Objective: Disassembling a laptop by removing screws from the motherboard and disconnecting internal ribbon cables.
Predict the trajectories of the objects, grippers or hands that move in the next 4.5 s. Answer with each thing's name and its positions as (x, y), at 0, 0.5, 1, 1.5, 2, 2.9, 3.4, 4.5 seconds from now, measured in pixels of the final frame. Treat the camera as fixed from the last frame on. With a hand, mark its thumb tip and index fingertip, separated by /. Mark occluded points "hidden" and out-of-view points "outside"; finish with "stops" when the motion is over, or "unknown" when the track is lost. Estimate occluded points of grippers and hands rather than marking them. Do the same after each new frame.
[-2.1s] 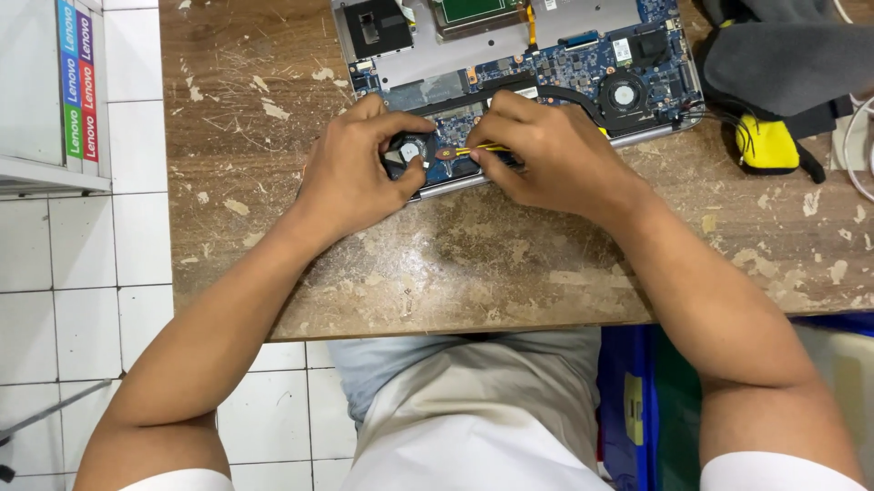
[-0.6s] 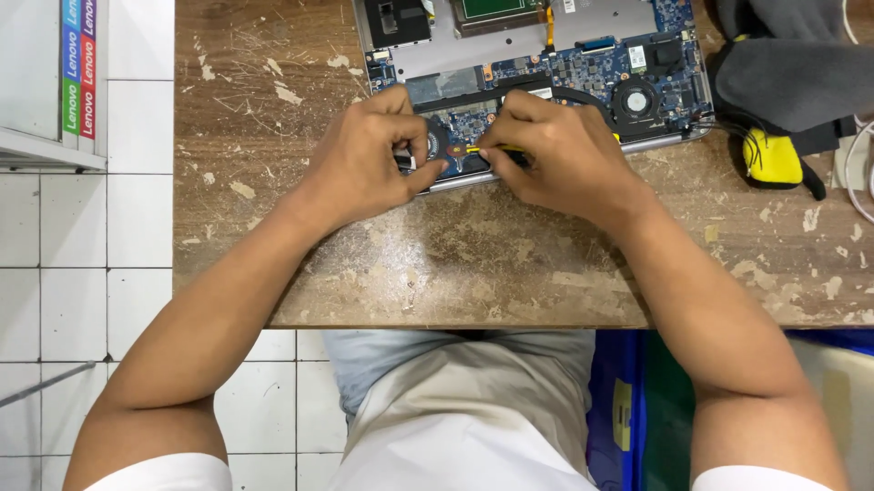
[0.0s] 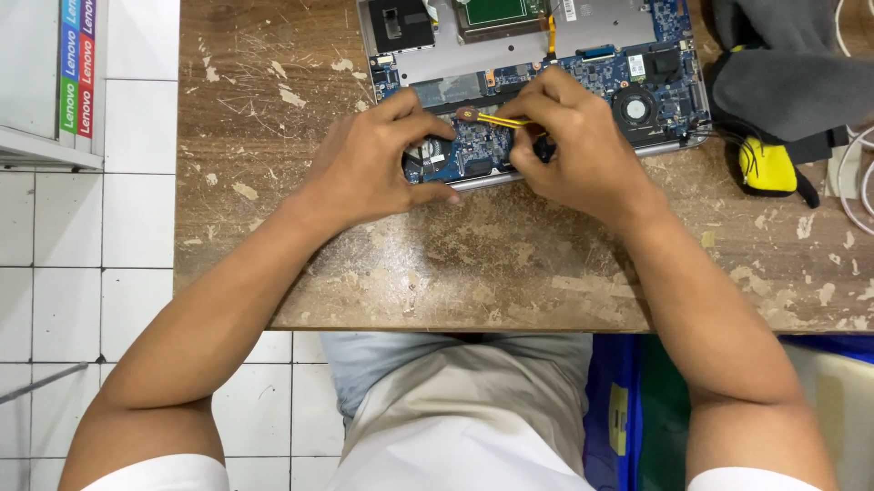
small yellow-handled brush: (513, 123) (515, 132) (503, 150) (504, 146) (508, 146) (507, 146) (512, 152) (510, 153)
left hand: (457, 205)/(453, 138) (453, 208)/(441, 161) (436, 175)/(425, 177) (439, 174)/(430, 178) (445, 173)/(437, 172) (439, 168)/(439, 166) stops
right hand: (517, 132)/(498, 111) (528, 135)/(502, 120) (505, 150)/(513, 149) (502, 143)/(510, 141) (506, 146)/(510, 142) (507, 149)/(516, 146) (515, 155)/(523, 151) (512, 156)/(519, 151)

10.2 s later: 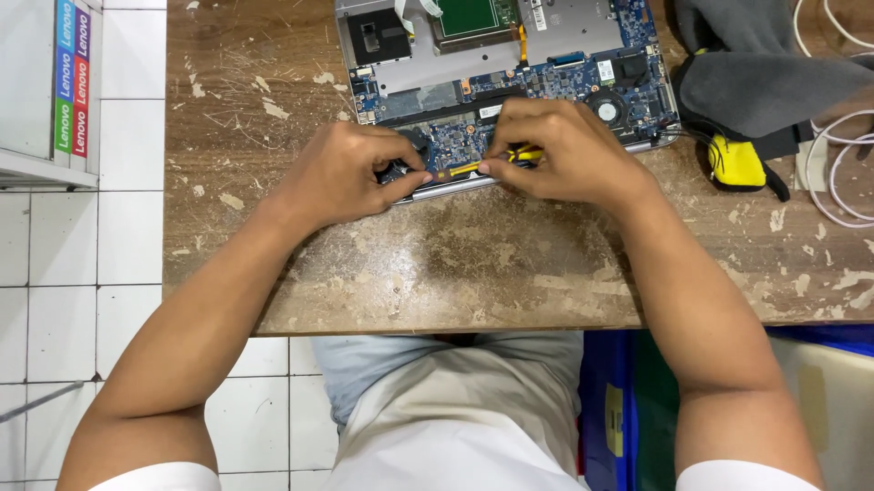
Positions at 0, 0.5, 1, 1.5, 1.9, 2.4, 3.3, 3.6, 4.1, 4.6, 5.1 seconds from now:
right hand: (483, 168)/(492, 165) (480, 151)/(490, 146) (483, 157)/(493, 150) (478, 154)/(492, 145) (482, 163)/(491, 158) (478, 154)/(490, 144) (480, 163)/(489, 160) (479, 164)/(487, 161) (481, 153)/(495, 149) (480, 149)/(491, 145) (483, 162)/(491, 159)

